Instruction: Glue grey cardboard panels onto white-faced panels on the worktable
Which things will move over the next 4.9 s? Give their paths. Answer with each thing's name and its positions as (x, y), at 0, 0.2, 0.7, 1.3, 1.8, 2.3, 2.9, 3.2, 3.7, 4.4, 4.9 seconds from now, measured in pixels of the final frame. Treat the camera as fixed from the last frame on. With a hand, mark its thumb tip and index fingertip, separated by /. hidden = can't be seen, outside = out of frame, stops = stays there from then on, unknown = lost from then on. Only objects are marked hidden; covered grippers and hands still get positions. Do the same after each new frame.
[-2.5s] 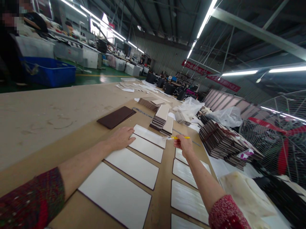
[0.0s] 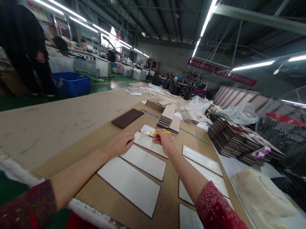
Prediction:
yellow-handled glue brush: (156, 133) (149, 133) (159, 138) (181, 147) (159, 137) (149, 138) (174, 148) (184, 151) (227, 160) (216, 154) (203, 154)
left hand: (133, 141)/(136, 141) (133, 141)/(134, 141) (132, 141)/(134, 142) (132, 141)/(133, 142) (126, 141)/(131, 142) (126, 141)/(131, 143) (127, 141)/(131, 143) (127, 142)/(130, 143) (148, 145)/(152, 143) (178, 155)/(185, 159) (177, 155)/(184, 158)
right hand: (156, 130)/(156, 131) (151, 130)/(150, 132) (158, 132)/(158, 136) (181, 144)/(181, 146) (161, 133)/(160, 135) (150, 135)/(149, 136) (173, 145)/(174, 147) (185, 148)/(185, 150) (226, 157)/(225, 158) (219, 152)/(217, 153) (203, 148)/(202, 151)

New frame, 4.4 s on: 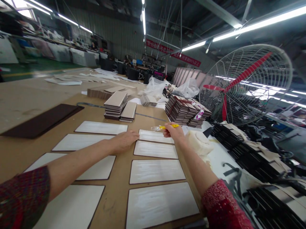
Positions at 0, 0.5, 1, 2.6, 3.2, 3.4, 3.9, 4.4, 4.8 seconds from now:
yellow-handled glue brush: (164, 127) (157, 130) (160, 129) (165, 132) (171, 128) (158, 126) (102, 127) (58, 147) (52, 156)
right hand: (166, 125)/(165, 126) (156, 125)/(155, 128) (161, 126)/(160, 128) (166, 131)/(165, 132) (171, 127)/(170, 127) (160, 123)/(158, 123) (105, 121)/(102, 125) (53, 138)/(60, 144) (52, 146)/(56, 153)

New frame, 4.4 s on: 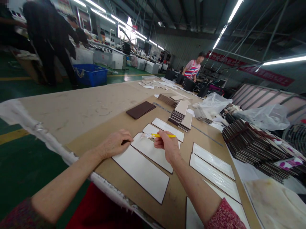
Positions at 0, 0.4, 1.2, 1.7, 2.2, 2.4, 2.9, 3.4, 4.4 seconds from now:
yellow-handled glue brush: (158, 135) (151, 139) (185, 158) (159, 143) (159, 148) (172, 155) (192, 166) (155, 157) (169, 178)
left hand: (130, 141)/(133, 144) (129, 142)/(131, 144) (131, 144)/(132, 145) (128, 144)/(131, 145) (129, 144)/(130, 146) (129, 145)/(130, 146) (129, 144)/(130, 145) (116, 163)/(118, 162) (113, 169)/(116, 163)
right hand: (159, 129)/(158, 134) (154, 133)/(152, 137) (185, 153)/(184, 157) (160, 137)/(159, 142) (159, 143)/(158, 148) (172, 149)/(171, 155) (192, 159)/(191, 165) (158, 150)/(156, 155) (169, 169)/(168, 176)

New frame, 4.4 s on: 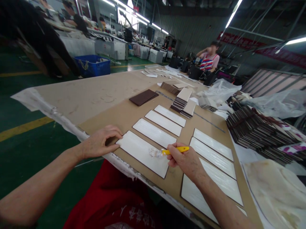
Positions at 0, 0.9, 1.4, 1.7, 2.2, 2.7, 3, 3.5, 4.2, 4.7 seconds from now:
yellow-handled glue brush: (168, 152) (142, 138) (139, 145) (150, 151) (177, 170) (151, 145) (141, 145) (144, 144) (192, 138) (166, 113)
left hand: (120, 145)/(122, 141) (118, 143)/(119, 141) (118, 143)/(119, 141) (118, 143)/(119, 141) (118, 145)/(120, 142) (118, 143)/(119, 142) (118, 143)/(119, 142) (118, 143)/(119, 142) (121, 131)/(125, 129) (142, 115)/(148, 115)
right hand: (168, 145)/(167, 151) (141, 140)/(141, 138) (138, 150)/(135, 149) (149, 153)/(149, 157) (178, 170)/(176, 175) (152, 148)/(149, 145) (142, 146)/(139, 145) (145, 145)/(142, 146) (193, 138)/(191, 137) (166, 113)/(166, 113)

